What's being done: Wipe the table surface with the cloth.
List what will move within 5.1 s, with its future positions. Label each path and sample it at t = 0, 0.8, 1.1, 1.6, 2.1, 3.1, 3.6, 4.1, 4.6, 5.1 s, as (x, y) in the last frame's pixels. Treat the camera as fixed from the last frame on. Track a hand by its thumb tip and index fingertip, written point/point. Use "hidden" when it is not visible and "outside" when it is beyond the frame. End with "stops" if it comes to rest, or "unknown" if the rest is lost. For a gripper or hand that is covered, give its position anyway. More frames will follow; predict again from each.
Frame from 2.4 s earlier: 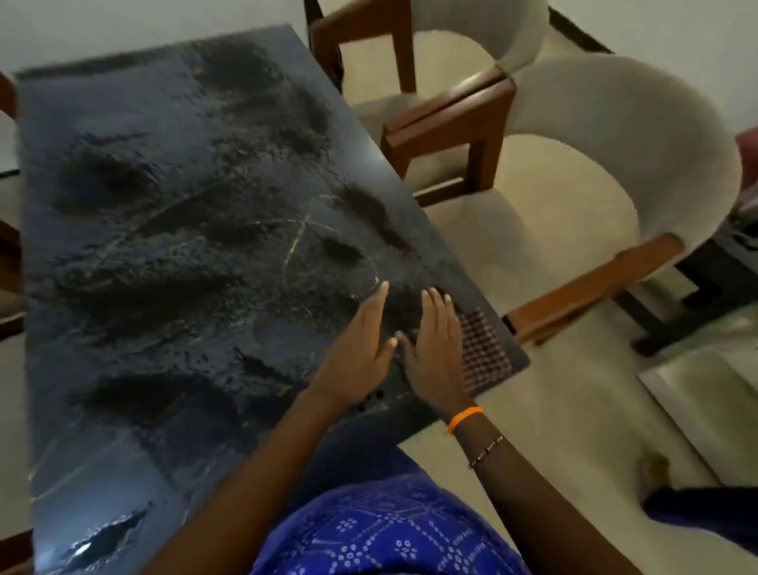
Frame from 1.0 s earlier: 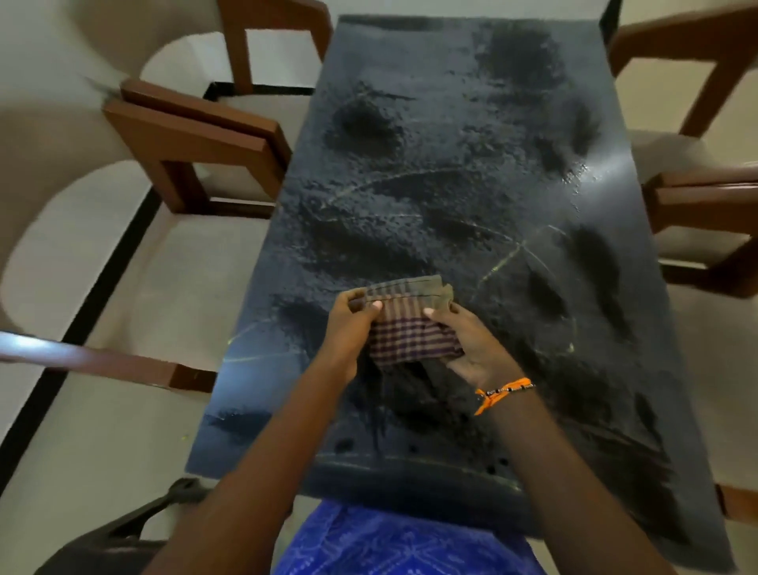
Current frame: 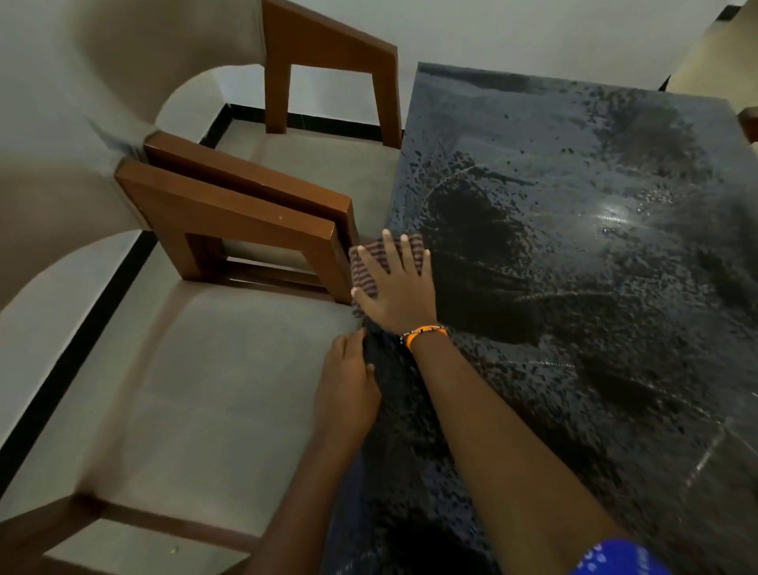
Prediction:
checkered cleaning cloth: (386, 266) (434, 236) (458, 240) (475, 238) (512, 275) (683, 345) (700, 318) outside (625, 263) outside
left hand: (368, 360)/(364, 323) (409, 347)/(372, 290) (412, 345)/(374, 287) (411, 345)/(373, 290) (457, 355)/(425, 295) (599, 386)/(577, 328) (624, 415)/(596, 349) (685, 408)/(651, 336) (672, 409)/(645, 337) (675, 412)/(644, 340)
right hand: (355, 290)/(364, 250) (399, 241)/(430, 205) (436, 253)/(452, 214) (451, 245)/(471, 208) (498, 292)/(506, 250) (667, 359)/(667, 313) (662, 320)/(695, 286) outside (594, 274)/(618, 234) outside

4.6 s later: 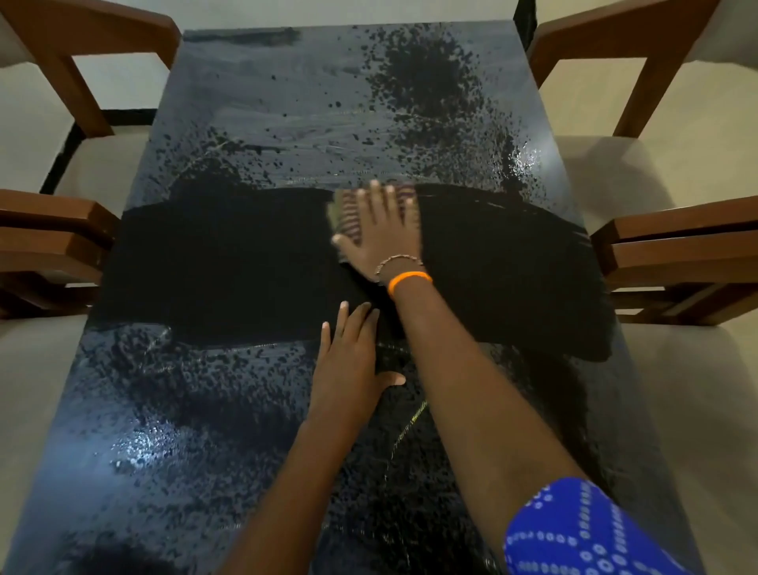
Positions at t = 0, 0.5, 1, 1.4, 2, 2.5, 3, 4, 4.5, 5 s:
checkered cleaning cloth: (373, 218) (570, 221) (600, 345) (354, 321) (113, 289) (114, 360) (206, 363) (147, 414) (166, 443) (552, 456)
left hand: (401, 363)/(374, 295) (403, 366)/(373, 298) (414, 379)/(401, 320) (259, 401)/(241, 343) (50, 440)/(20, 398) (78, 482)/(12, 438) (34, 490)/(41, 451) (32, 519)/(63, 481) (83, 531)/(58, 484) (343, 544)/(327, 476)
right hand: (340, 237)/(363, 189) (541, 232)/(568, 195) (565, 359)/(596, 312) (310, 341)/(343, 287) (91, 333)/(93, 270) (91, 407)/(105, 343) (156, 395)/(193, 332) (92, 451)/(135, 380) (134, 493)/(152, 422) (514, 473)/(535, 407)

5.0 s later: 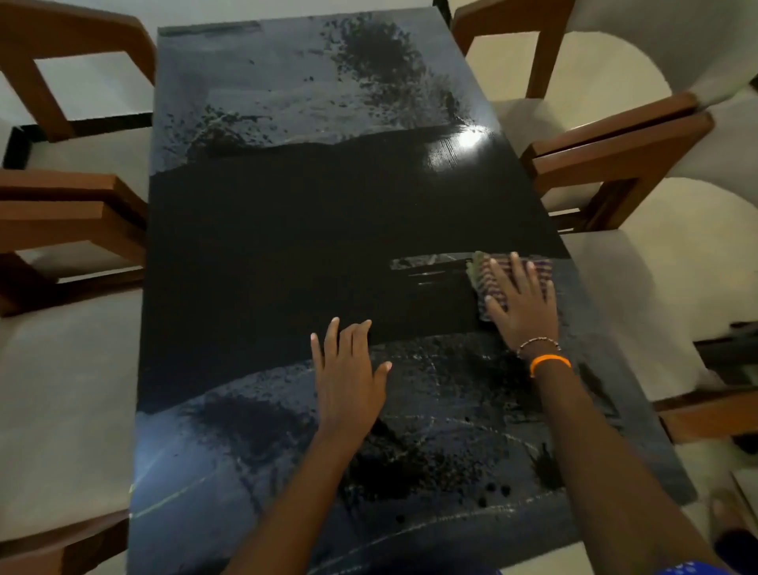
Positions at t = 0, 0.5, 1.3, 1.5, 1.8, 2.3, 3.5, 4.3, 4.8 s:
checkered cleaning cloth: (512, 285) (418, 267) (560, 255) (585, 302) (580, 294) (581, 293) (462, 335) (190, 393) (268, 378)
left hand: (388, 354)/(367, 316) (387, 363)/(359, 324) (479, 349)/(461, 312) (479, 344)/(465, 312) (477, 349)/(473, 322) (476, 368)/(473, 339) (340, 430)/(339, 390) (152, 502)/(128, 460) (121, 483)/(123, 446)
right hand: (489, 299)/(497, 262) (390, 284)/(398, 243) (555, 268)/(565, 236) (580, 317)/(586, 281) (570, 309)/(573, 272) (561, 310)/(564, 271) (435, 359)/(438, 307) (160, 438)/(145, 385) (236, 411)/(240, 353)

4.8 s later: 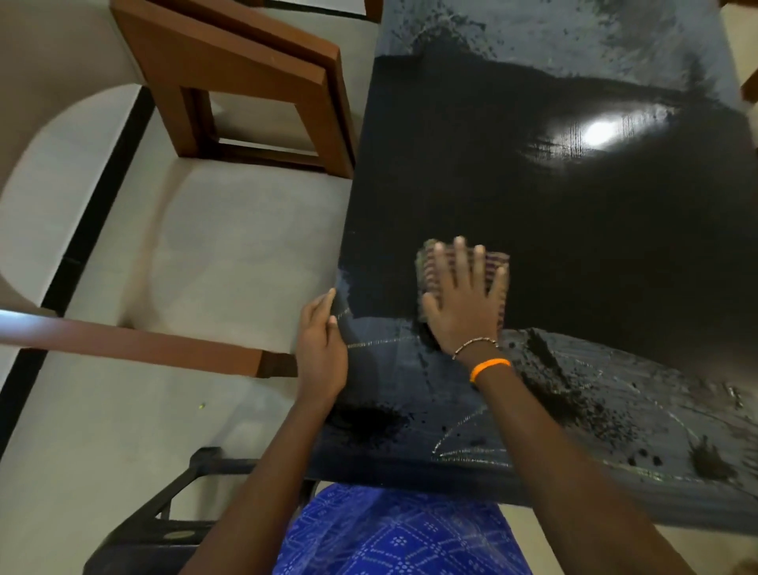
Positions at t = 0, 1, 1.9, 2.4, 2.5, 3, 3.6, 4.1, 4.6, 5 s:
checkered cleaning cloth: (462, 279) (340, 358) (453, 329) (461, 362) (532, 352) (367, 416) (510, 467) (591, 494) (604, 458) (740, 504)
left hand: (327, 317)/(329, 288) (296, 371)/(316, 362) (318, 365)/(326, 358) (311, 415)/(322, 406) (312, 415)/(322, 406) (297, 462)/(315, 455) (395, 503)/(408, 491) (430, 513)/(442, 497) (475, 514)/(488, 504) (510, 504)/(505, 485)
right hand: (427, 296)/(438, 248) (316, 401)/(296, 348) (420, 350)/(432, 299) (439, 387)/(438, 334) (502, 369)/(511, 320) (337, 453)/(330, 395) (493, 505)/(481, 447) (555, 509)/(566, 446) (579, 481)/(576, 423) (690, 480)/(731, 449)

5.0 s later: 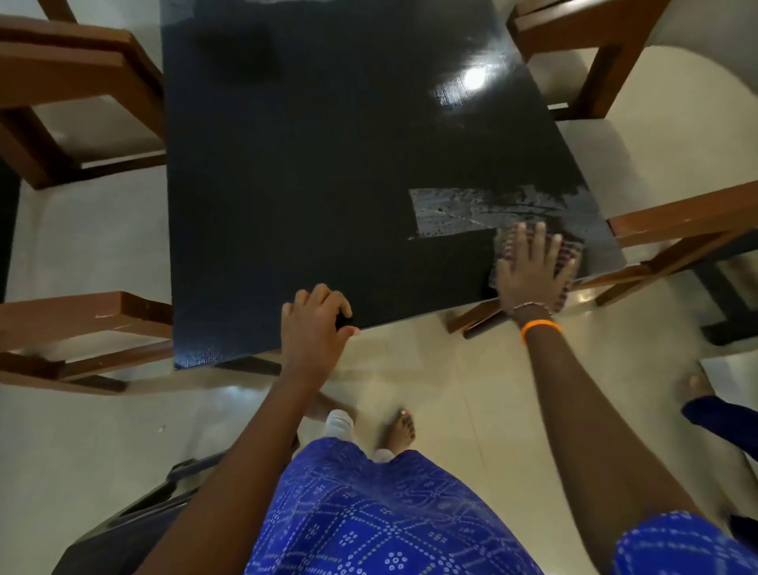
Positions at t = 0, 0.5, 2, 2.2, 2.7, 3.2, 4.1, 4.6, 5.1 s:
checkered cleaning cloth: (537, 263) (409, 264) (433, 191) (405, 190) (554, 166) (522, 72) (578, 188) (603, 253) (494, 284)
left hand: (355, 324)/(345, 310) (363, 331)/(351, 309) (365, 224)/(369, 206) (377, 214)/(383, 199) (488, 186)/(493, 170) (508, 167)/(510, 154) (531, 203)/(537, 183) (493, 269)/(498, 249) (447, 297)/(450, 276)
right hand: (501, 263)/(520, 227) (389, 282)/(378, 248) (405, 195)/(412, 166) (381, 207)/(374, 178) (531, 171)/(537, 136) (513, 78)/(519, 49) (559, 191)/(573, 159) (583, 263)/(616, 237) (470, 320)/(490, 277)

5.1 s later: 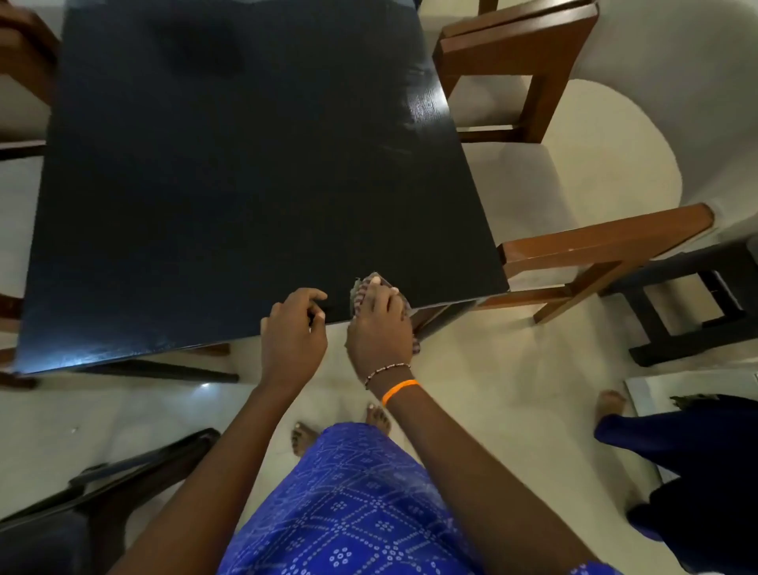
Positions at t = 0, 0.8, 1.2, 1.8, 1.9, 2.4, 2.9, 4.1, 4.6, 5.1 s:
checkered cleaning cloth: (379, 302) (461, 296) (298, 328) (3, 406) outside (67, 351) (56, 280) (390, 308) (510, 294) (393, 314)
left hand: (317, 315)/(323, 294) (344, 333)/(336, 308) (201, 356)/(198, 337) outside outside (9, 414)/(17, 396) (11, 408)/(28, 389) (304, 346)/(311, 329) (352, 351)/(359, 336) (289, 360)/(291, 342)
right hand: (352, 338)/(376, 295) (458, 304)/(476, 295) (301, 340)/(318, 319) (9, 409)/(19, 378) outside (60, 395)/(47, 348) (27, 292)/(8, 264) (380, 328)/(361, 293) (510, 305)/(521, 270) (394, 313)/(409, 318)

